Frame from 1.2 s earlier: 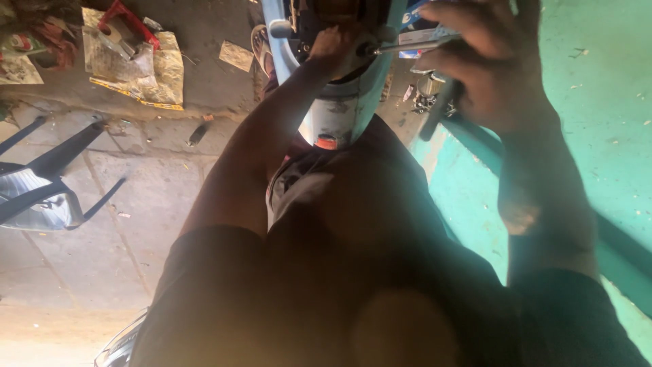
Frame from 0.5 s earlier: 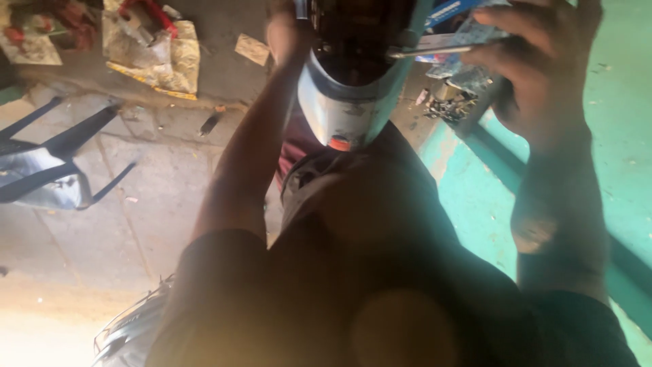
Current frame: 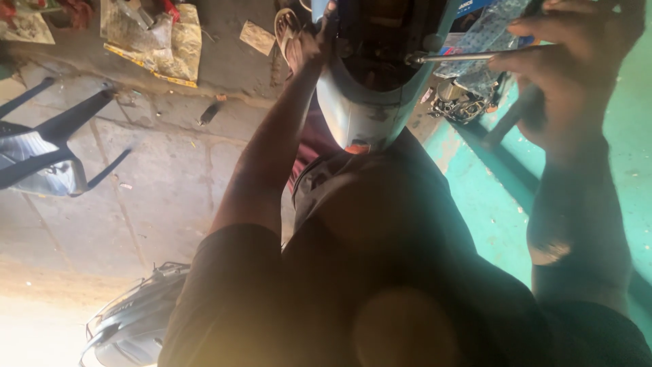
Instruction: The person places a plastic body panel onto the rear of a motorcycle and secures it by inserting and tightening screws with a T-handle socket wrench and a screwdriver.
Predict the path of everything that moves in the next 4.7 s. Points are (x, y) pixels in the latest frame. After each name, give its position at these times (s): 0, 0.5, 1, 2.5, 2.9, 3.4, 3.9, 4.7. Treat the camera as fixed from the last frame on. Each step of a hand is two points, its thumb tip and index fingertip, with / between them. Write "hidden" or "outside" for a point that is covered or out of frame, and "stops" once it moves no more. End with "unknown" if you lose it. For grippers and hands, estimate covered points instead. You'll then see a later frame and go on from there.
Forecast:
T-handle socket wrench: (479, 56) (475, 52) (474, 51) (451, 134) (456, 114) hidden hidden hidden
left hand: (330, 13)/(310, 23) (332, 20)/(310, 8) (348, 50)/(341, 30) (341, 54)/(337, 34) (346, 50)/(355, 30) (348, 51)/(350, 35) (349, 47)/(345, 16) (345, 53)/(343, 36)
right hand: (507, 69)/(497, 66) (515, 60)/(498, 50) (505, 60)/(494, 44) (422, 57)/(432, 56) (445, 43)/(452, 45) outside (410, 33)/(415, 28) (389, 54)/(387, 53)

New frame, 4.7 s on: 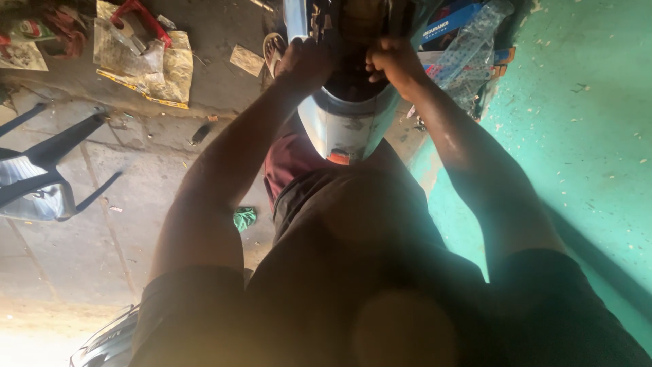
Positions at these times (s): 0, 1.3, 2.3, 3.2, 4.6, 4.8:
left hand: (329, 64)/(326, 49) (358, 62)/(352, 57) (352, 50)/(338, 49) (182, 152)/(189, 145) unknown
right hand: (370, 63)/(369, 62) (346, 64)/(343, 51) (345, 50)/(348, 38) (203, 126)/(201, 124) unknown

